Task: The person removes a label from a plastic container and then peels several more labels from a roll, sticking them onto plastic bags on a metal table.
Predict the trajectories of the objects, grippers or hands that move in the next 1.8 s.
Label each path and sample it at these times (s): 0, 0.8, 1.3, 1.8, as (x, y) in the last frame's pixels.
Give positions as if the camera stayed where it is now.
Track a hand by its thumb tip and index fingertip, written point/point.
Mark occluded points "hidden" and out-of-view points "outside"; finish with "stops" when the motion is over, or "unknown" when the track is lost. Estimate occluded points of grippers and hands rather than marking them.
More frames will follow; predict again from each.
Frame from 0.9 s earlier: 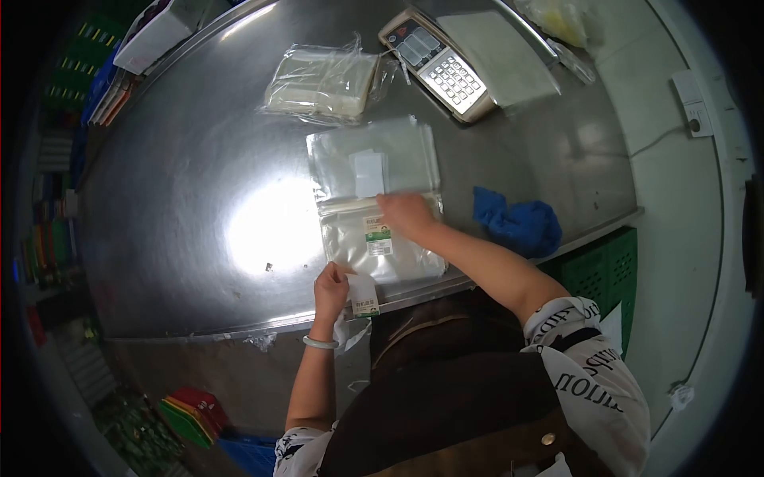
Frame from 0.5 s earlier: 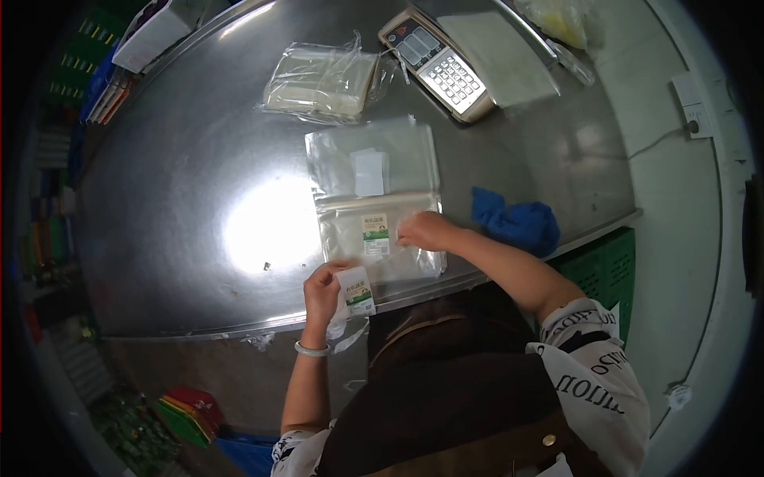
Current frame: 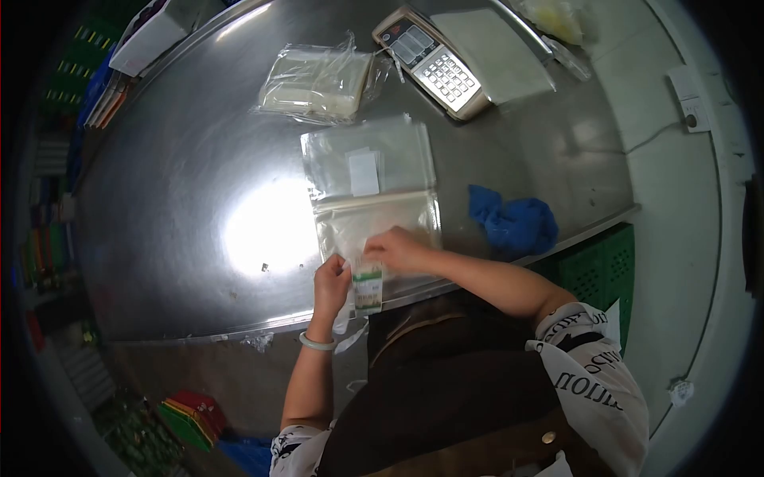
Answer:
clear plastic bag: (378, 236) (379, 239) (369, 160) (369, 160)
green and white label: (368, 274) (367, 173) stops
green and white label: (369, 304) (356, 294) (364, 245) (377, 235)
left hand: (349, 267)/(348, 271) (336, 272)/(337, 271) (344, 268)/(341, 279) (340, 281)/(339, 276)
right hand: (365, 258)/(366, 249) (401, 211)/(402, 210) (364, 239)/(367, 231) (407, 251)/(403, 240)

